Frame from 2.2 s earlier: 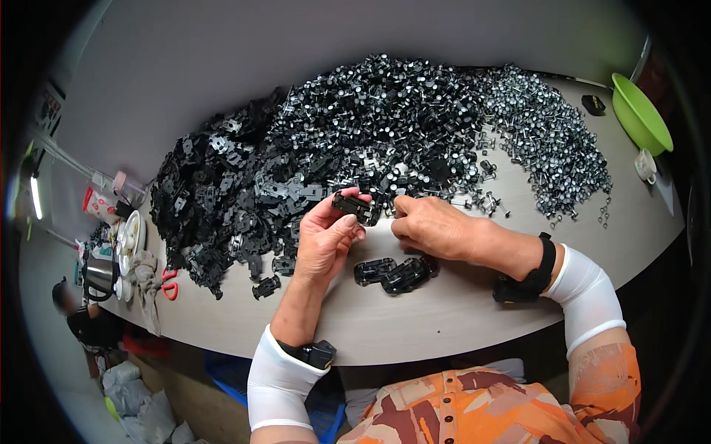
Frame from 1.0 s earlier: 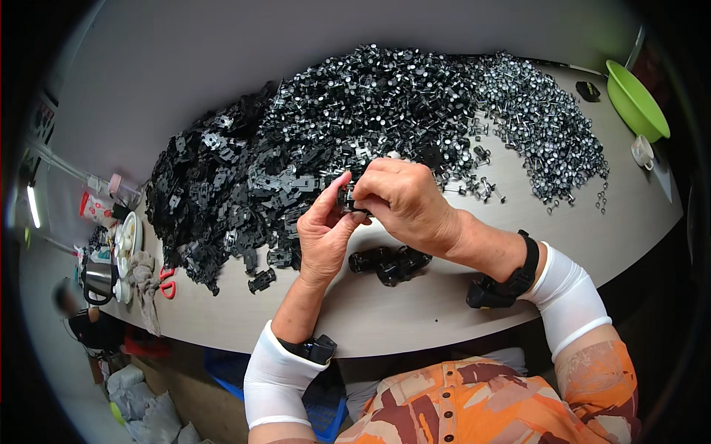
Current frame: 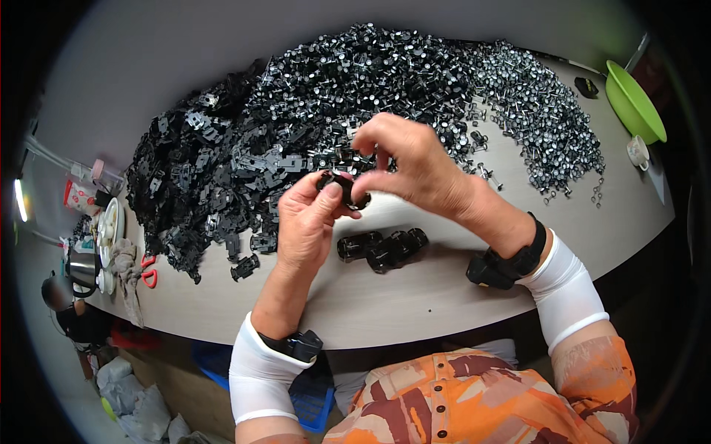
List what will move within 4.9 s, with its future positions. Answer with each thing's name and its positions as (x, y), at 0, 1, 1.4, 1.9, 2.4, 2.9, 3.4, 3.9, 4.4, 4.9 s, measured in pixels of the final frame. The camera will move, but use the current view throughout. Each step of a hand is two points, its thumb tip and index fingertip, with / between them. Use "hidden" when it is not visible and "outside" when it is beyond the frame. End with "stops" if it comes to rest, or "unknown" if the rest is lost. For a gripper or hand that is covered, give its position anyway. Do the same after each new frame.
black toy car chassis: (342, 189) (384, 226) stops
black toy car chassis: hidden (314, 202) (335, 170) (358, 175) (357, 193) (325, 182) (327, 177) (345, 171) (348, 183) (353, 193)
left hand: (333, 182)/(344, 176) (315, 220)/(301, 216) (330, 192)/(315, 187) (343, 168)/(353, 171) (347, 191)/(356, 172) (311, 176)/(323, 165) (326, 173)/(331, 156) (343, 174)/(343, 157) (340, 185)/(332, 179) (343, 194)/(334, 193)
right hand: (360, 181)/(370, 152) (387, 161)/(385, 154) (373, 160)/(363, 152) (371, 153)/(367, 154) (352, 168)/(344, 163) (434, 137)/(434, 134) (497, 183)/(490, 163) (516, 171)/(514, 154) (365, 189)/(354, 169) (364, 210)/(362, 179)

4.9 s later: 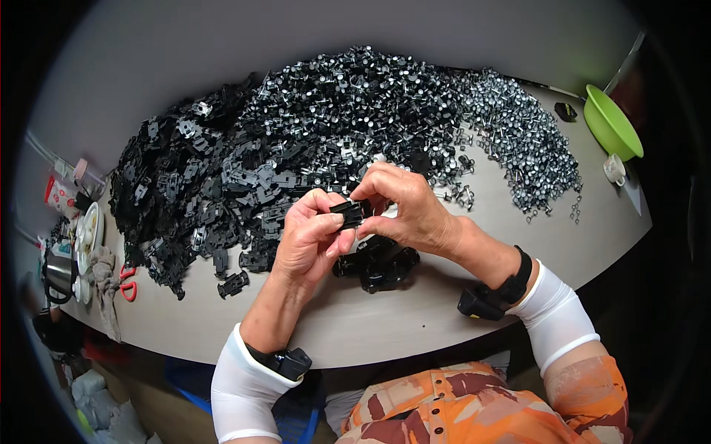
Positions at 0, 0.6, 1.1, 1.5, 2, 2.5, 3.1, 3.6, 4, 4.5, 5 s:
black toy car chassis: (350, 213) (340, 194) (317, 187) (304, 188) (327, 196) (331, 195) (343, 195) (345, 195) (369, 204) (382, 196) (370, 233)
left hand: (340, 214)/(331, 212) (342, 201)/(334, 186) (310, 186)/(309, 167) (284, 180)/(300, 170) (333, 207)/(326, 175) (345, 217)/(323, 170) (355, 214)/(343, 171) (358, 220)/(350, 160) (340, 236)/(331, 223) (337, 236)/(358, 227) (317, 202)/(326, 198)
right hand: (360, 230)/(360, 199) (356, 204)/(357, 184) (346, 202)/(344, 183) (363, 208)/(354, 213) (361, 181)/(362, 169) (346, 203)/(351, 200) (349, 206)/(351, 183) (354, 204)/(349, 190) (371, 208)/(367, 195) (377, 184)/(388, 186) (366, 219)/(369, 209)

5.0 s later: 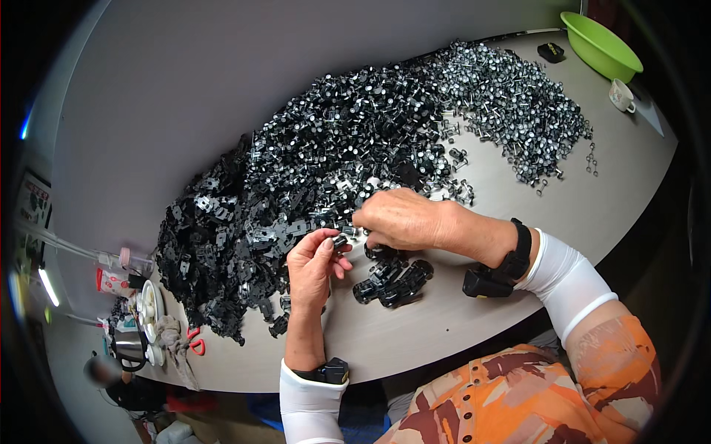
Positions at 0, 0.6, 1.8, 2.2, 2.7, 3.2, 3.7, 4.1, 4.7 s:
small wheeled gearbox: hidden hidden hidden hidden hidden (349, 197) (366, 161) (357, 168) (349, 169)
left hand: (328, 237)/(336, 231) (369, 259)/(378, 241) (290, 278)/(286, 272) (303, 300)/(276, 277) (287, 273)/(266, 257) (326, 223)/(321, 217) (362, 220)/(347, 204) (344, 213)/(340, 204) (355, 216)/(348, 212)
right hand: (374, 240)/(376, 229) (350, 193)/(348, 183) (398, 233)/(389, 232) (389, 214)/(387, 216) (363, 195)/(358, 195) (354, 187)/(344, 184) (364, 156)/(355, 151) (361, 169)/(353, 165) (356, 172)/(349, 166)

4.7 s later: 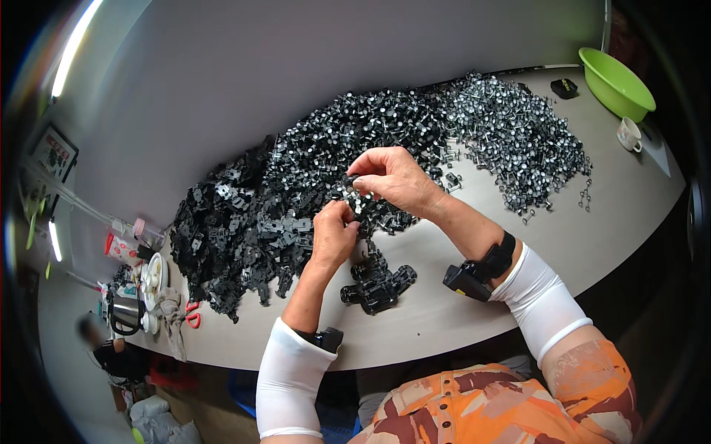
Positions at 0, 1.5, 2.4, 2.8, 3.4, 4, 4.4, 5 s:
black toy car chassis: hidden (318, 230) (324, 228) (335, 232) (337, 232) (328, 230) (339, 235) (352, 236)
small axle with wheels: hidden hidden hidden hidden hidden hidden (432, 231) (411, 228)
small wheeled gearbox: (351, 181) (349, 188) (341, 227) hidden hidden hidden hidden hidden
left hand: (354, 224)/(349, 219) (308, 230)/(310, 220) (323, 234)/(321, 213) (350, 240)/(337, 210) (353, 242)/(342, 212) (318, 227)/(328, 225) (328, 229)/(333, 229) (343, 235)/(343, 230)
right hand: (356, 184)/(352, 178) (355, 191)/(349, 183) (345, 230)/(343, 225) (346, 228)/(342, 224) (349, 236)/(345, 230) (427, 215)/(425, 214) (442, 215)/(440, 212) (439, 261)/(425, 249)

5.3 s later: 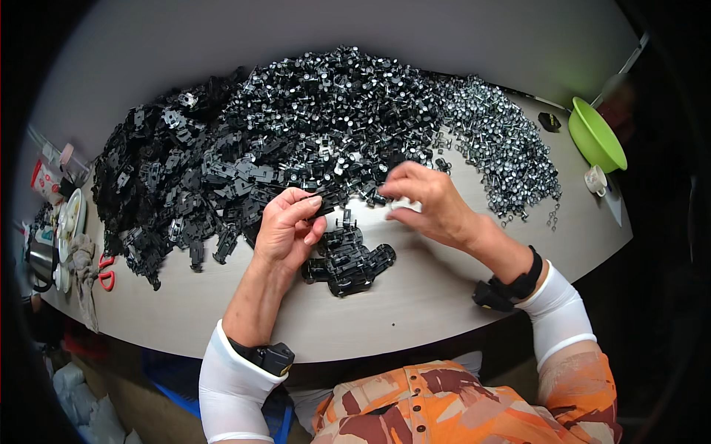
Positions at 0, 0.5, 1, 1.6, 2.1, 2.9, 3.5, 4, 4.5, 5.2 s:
black toy car chassis: (323, 203) (326, 203) (326, 202) (348, 230) (337, 242) stops
black toy car chassis: hidden hidden hidden hidden hidden (253, 219) (272, 190) (315, 194) (316, 192) (332, 179)
small axle with wheels: (389, 200) (345, 200) (340, 199) hidden hidden hidden hidden hidden hidden hidden
small wheeled gearbox: hidden hidden hidden hidden hidden hidden (354, 221) (375, 214) (365, 199) (344, 191)
left hand: (317, 199)/(310, 199) (322, 202)/(314, 201) (313, 198)/(312, 195) (279, 189)/(277, 183) (295, 199)/(296, 194) (250, 228)/(245, 210) (255, 186)/(253, 187) (296, 196)/(298, 192) (300, 200)/(304, 180) (325, 178)/(326, 174)
right hand: (393, 213)/(382, 192) (351, 208)/(327, 168) (344, 208)/(327, 166) (370, 223)/(362, 213) (367, 230)/(356, 225) (368, 199)/(356, 193) (360, 213)/(358, 217) (387, 203)/(371, 200) (378, 202)/(366, 200) (353, 192)/(343, 187)

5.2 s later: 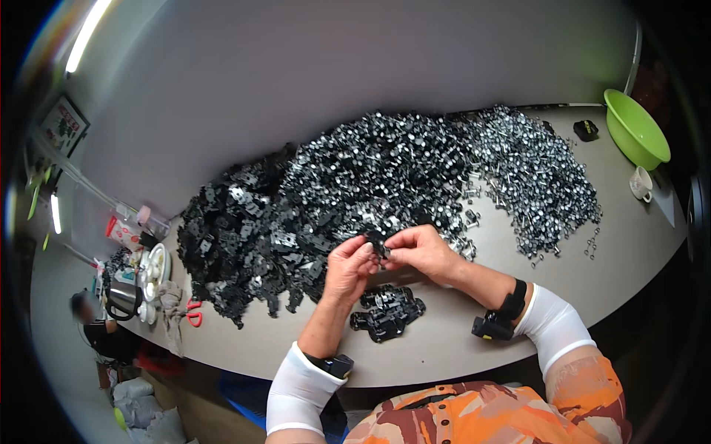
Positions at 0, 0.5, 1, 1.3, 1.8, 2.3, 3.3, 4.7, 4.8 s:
black toy car chassis: (374, 244) (385, 246) (354, 245) (375, 248) (380, 257) (372, 251) (365, 245) (379, 250) (379, 248)
left hand: (368, 244)/(370, 239) (381, 243)/(384, 238) (343, 239)/(346, 224) (362, 242)/(372, 227) (369, 250)/(382, 236) (355, 238)/(377, 231) (355, 245)/(354, 227) (390, 260)/(379, 232) (392, 257)/(384, 231)
right hand: (391, 254)/(384, 250) (399, 244)/(393, 241) (377, 253)/(371, 250) (395, 245)/(389, 248) (395, 239)/(394, 245) (389, 248)/(379, 243) (386, 249)/(385, 245) (391, 255)/(396, 252) (390, 256)/(398, 252)

